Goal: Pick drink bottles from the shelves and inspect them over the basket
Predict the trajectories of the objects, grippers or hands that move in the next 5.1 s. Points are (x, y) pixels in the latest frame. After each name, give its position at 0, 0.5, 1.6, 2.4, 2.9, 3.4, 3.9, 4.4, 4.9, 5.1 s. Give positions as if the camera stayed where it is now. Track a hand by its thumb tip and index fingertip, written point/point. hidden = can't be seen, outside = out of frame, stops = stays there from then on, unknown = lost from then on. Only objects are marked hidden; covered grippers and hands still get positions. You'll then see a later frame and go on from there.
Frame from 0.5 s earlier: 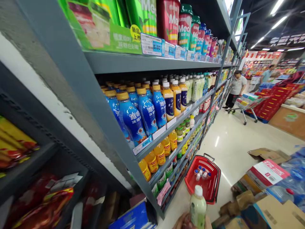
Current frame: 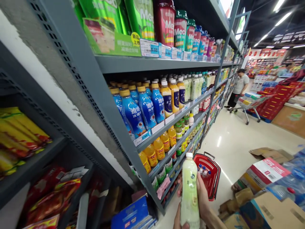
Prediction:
pale green milk tea bottle: (190, 192) (223, 183) (234, 192) (243, 197) (245, 199) (248, 197) (236, 187) (238, 186) (237, 190) (238, 190)
right hand: (196, 171)/(179, 178) (236, 161)/(215, 168) (235, 166)/(222, 177) (243, 167)/(228, 171) (249, 167)/(228, 162) (241, 164)/(226, 159) (250, 164)/(229, 158) (247, 164)/(230, 158) (240, 165)/(227, 160) (240, 165)/(227, 160)

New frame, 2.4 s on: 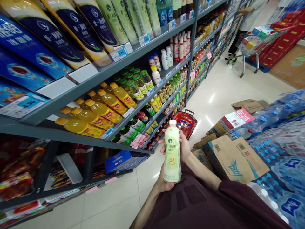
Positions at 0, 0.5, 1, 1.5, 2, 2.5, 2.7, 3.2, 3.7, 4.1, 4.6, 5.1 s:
pale green milk tea bottle: (172, 153) (174, 154) (179, 152) (176, 143) (177, 143) (175, 146) (176, 146) (176, 147) (176, 146) (174, 146) (173, 150) (171, 147)
left hand: (172, 186)/(179, 167) (155, 174)/(180, 165) (180, 180)/(182, 163) (174, 160)/(167, 149) (170, 160)/(166, 147) (173, 163)/(166, 150) (174, 163)/(166, 150) (173, 165)/(166, 151) (175, 163)/(166, 149) (172, 160)/(166, 152) (160, 159)/(173, 161) (161, 155)/(174, 158)
right hand: (180, 128)/(163, 134) (189, 127)/(170, 124) (184, 124)/(169, 121) (194, 123)/(174, 120) (191, 124)/(175, 120) (184, 125)/(173, 121) (185, 126)/(173, 121) (185, 127)/(173, 122) (185, 128)/(174, 123) (186, 127)/(173, 124) (185, 126)/(170, 124) (185, 125)/(169, 124)

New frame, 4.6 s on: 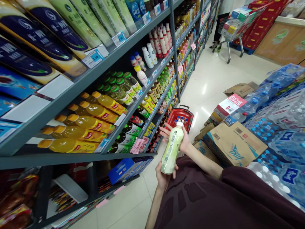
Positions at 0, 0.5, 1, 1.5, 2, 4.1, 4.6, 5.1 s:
pale green milk tea bottle: (172, 149) (169, 147) (171, 146) (171, 141) (175, 140) (106, 21) (106, 23) (101, 14)
left hand: (161, 161)/(174, 160) (161, 156)/(174, 157) (160, 153)/(175, 154) (160, 150)/(172, 152) (164, 149)/(175, 148) unknown
right hand: (180, 122)/(165, 124) (179, 121)/(163, 124) (176, 122)/(164, 122) (175, 118)/(163, 119) (174, 121)/(167, 120) (74, 14)/outside (80, 18)/outside (147, 74)/(149, 72)

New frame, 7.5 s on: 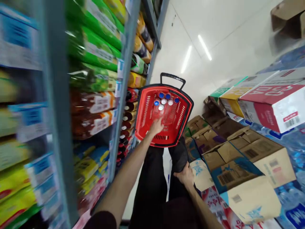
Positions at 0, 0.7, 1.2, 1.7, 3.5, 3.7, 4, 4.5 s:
white soy milk bottle with green logo: (161, 109) (164, 105) (165, 127) (157, 142) hidden hidden outside outside
left hand: (162, 124)/(163, 118) (165, 110)/(163, 106) (165, 130)/(163, 125) (159, 151)/(156, 142) unknown
right hand: (176, 174)/(186, 163) (177, 174)/(186, 162) (168, 175)/(181, 165) (160, 177)/(175, 170) unknown

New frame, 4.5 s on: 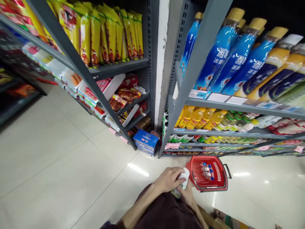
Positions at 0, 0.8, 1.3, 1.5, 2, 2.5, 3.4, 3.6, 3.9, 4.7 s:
white soy milk bottle with green logo: (182, 182) (190, 186) (206, 195) (204, 193) (203, 188) (204, 194) (206, 208) (206, 207) (204, 206) (200, 200)
left hand: (186, 181)/(185, 175) (190, 214)/(191, 194) (204, 227)/(204, 213) (202, 227)/(202, 209) (199, 212)/(200, 198) (193, 209)/(197, 195) outside/(199, 197) (192, 228)/(198, 196) (190, 225)/(196, 195) (192, 222)/(199, 196)
right hand: (177, 185)/(182, 177) (197, 172)/(193, 173) (224, 178)/(211, 175) (223, 177)/(209, 175) (212, 175)/(206, 170) (216, 178)/(211, 180) (217, 191)/(213, 191) (216, 191)/(212, 190) (214, 189)/(210, 187) (212, 182)/(205, 180)

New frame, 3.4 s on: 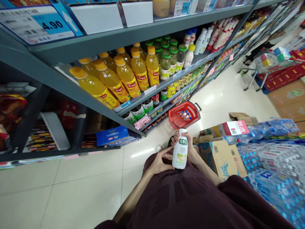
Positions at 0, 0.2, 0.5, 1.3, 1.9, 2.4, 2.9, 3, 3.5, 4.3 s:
white soy milk bottle with green logo: (180, 150) (179, 150) (178, 150) (174, 149) (172, 150) (168, 149) (169, 147) (169, 146) stops
left hand: (176, 170)/(175, 146) (176, 170)/(174, 146) (173, 171)/(172, 146) (173, 168)/(174, 145) (170, 164)/(173, 146) (172, 166)/(170, 146) (173, 165)/(170, 146) (173, 164)/(169, 146) (169, 159)/(164, 145) (170, 159)/(165, 144)
right hand: (182, 134)/(180, 136) (181, 134)/(179, 136) (179, 134)/(176, 135) (176, 131)/(171, 133) (177, 132)/(170, 131) (167, 136)/(166, 133) (172, 133)/(168, 132) (172, 133)/(168, 132) (169, 134)/(168, 133) (178, 128)/(170, 133)

